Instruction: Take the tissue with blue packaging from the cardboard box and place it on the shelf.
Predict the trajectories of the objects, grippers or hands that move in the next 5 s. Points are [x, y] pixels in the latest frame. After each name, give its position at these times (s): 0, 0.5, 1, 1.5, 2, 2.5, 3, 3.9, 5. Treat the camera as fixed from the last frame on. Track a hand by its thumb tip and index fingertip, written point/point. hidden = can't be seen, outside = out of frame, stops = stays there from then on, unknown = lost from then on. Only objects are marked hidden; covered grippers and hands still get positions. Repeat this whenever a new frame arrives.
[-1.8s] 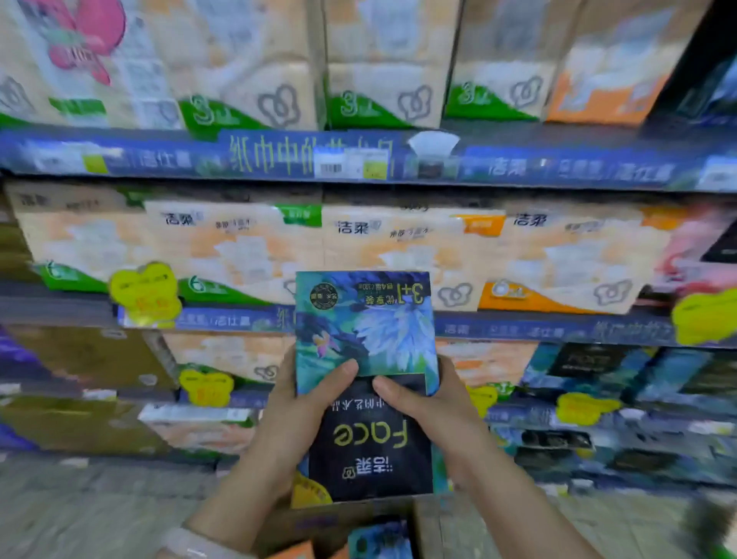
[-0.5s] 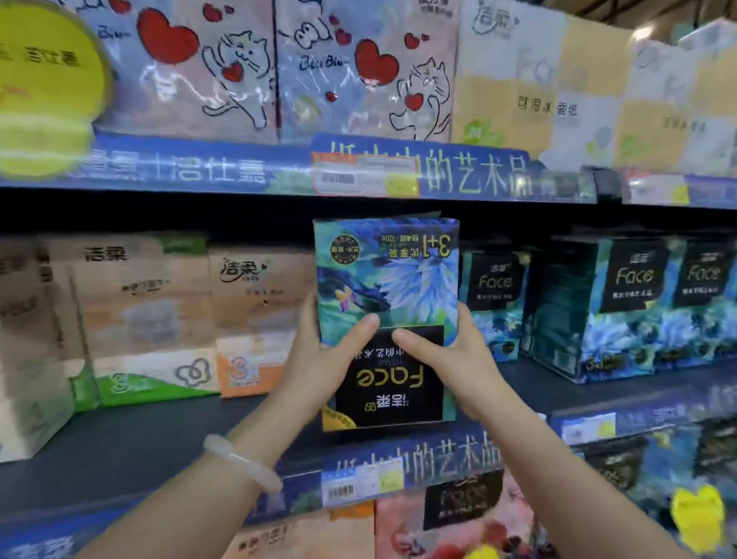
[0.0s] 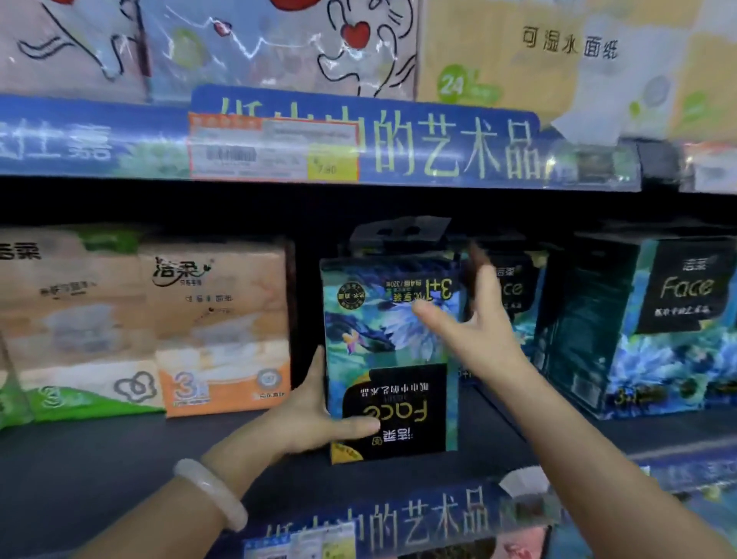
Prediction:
small blue Face tissue pack: [390, 357] [406, 350] [388, 386] [494, 331] [527, 340] [527, 340] [536, 339] hidden hidden
left hand: [385, 424]/[341, 339] [366, 392]/[319, 292] [362, 428]/[342, 372] [461, 343]/[379, 302] [528, 376]/[461, 333] [530, 383]/[467, 339] [527, 384]/[450, 320] unknown
right hand: [407, 302]/[460, 239] [459, 294]/[469, 286] [392, 374]/[391, 294] [524, 348]/[529, 330] [528, 370]/[547, 335] [529, 371]/[544, 335] [533, 382]/[577, 324] unknown

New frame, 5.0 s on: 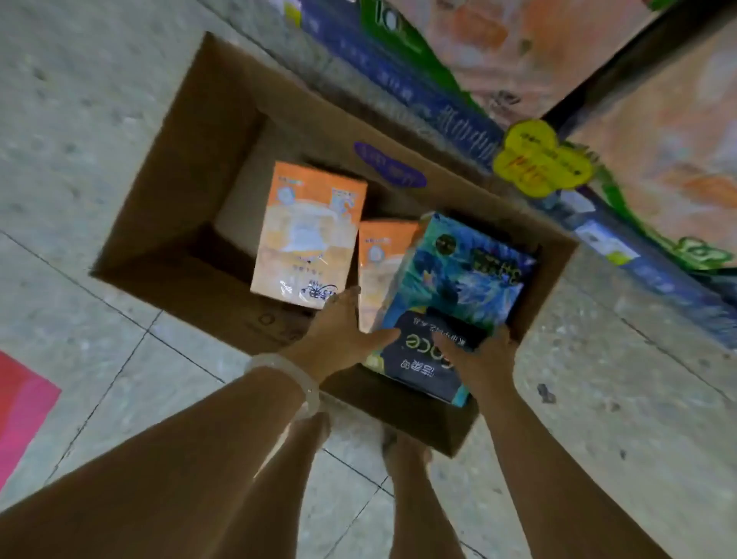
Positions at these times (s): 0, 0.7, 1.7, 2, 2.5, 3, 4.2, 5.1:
large blue Face tissue pack: [449, 309] [421, 297] hidden hidden hidden hidden hidden hidden
left hand: [413, 326]/[370, 297] [410, 303]/[397, 274] unknown
right hand: [431, 333]/[493, 314] [420, 302]/[459, 290] unknown

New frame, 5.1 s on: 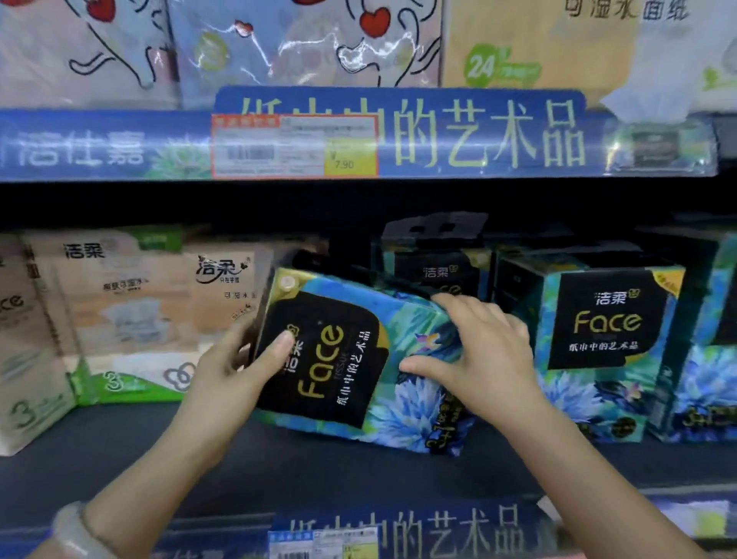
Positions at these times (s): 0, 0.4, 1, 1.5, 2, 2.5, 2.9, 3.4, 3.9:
large blue Face tissue pack: [363, 363] [408, 323] [458, 342] [440, 332] [449, 322] [463, 322] [469, 337] stops
left hand: [296, 336]/[290, 319] [378, 278]/[326, 233] [464, 351]/[421, 307] [453, 353]/[416, 308] [423, 385]/[372, 315] [419, 424]/[363, 324] outside/[212, 448] outside unknown
right hand: [392, 357]/[423, 283] [453, 354]/[498, 314] [453, 396]/[539, 321] [447, 395]/[544, 318] [404, 403]/[476, 317] [407, 420]/[461, 327] [291, 553]/[332, 422] outside unknown

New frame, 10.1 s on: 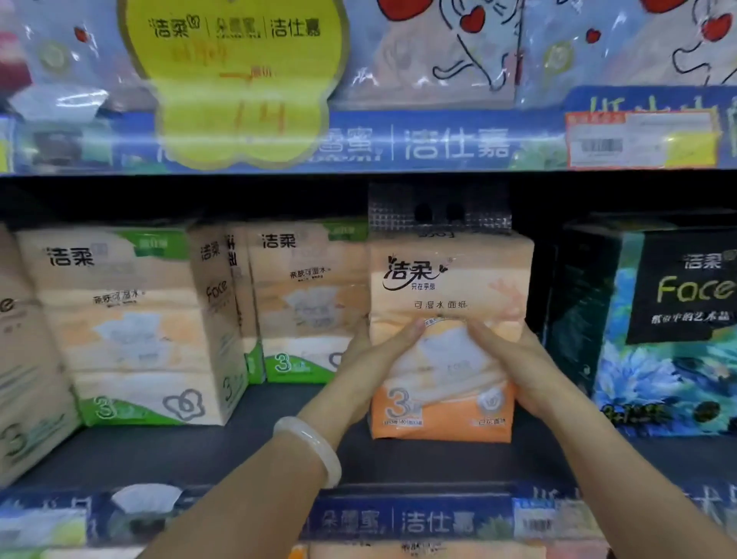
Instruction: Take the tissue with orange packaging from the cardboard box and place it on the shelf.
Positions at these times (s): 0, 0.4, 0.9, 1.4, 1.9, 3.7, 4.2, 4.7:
orange tissue pack: hidden hidden outside outside outside outside outside [224, 347]
left hand: [430, 322]/[404, 315] [429, 325]/[395, 316] [228, 451]/[219, 416] outside outside outside unknown

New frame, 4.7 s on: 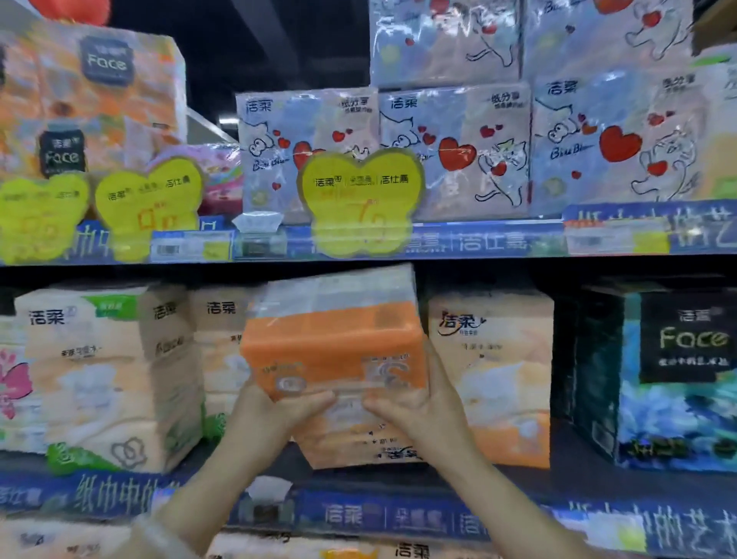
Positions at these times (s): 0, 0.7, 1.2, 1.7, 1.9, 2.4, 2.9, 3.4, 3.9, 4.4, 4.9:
orange tissue pack: [343, 369] [344, 375] [273, 404] [287, 402] [316, 364] [344, 381] [368, 378] [367, 372] [371, 367] [377, 374] hidden
left hand: [334, 402]/[320, 394] [346, 387]/[309, 298] [221, 427]/[211, 411] [278, 421]/[252, 346] [299, 401]/[265, 338] [327, 414]/[267, 359] [363, 425]/[309, 333] [389, 480]/[364, 359] [388, 465]/[367, 360] [452, 491]/[430, 398] outside
right hand: [365, 404]/[403, 329] [362, 391]/[381, 345] [336, 447]/[394, 379] [326, 426]/[357, 386] [361, 361]/[392, 309] [368, 393]/[406, 321] [381, 428]/[441, 356] [374, 469]/[435, 375] [426, 451]/[442, 370] [456, 490]/[473, 405] outside

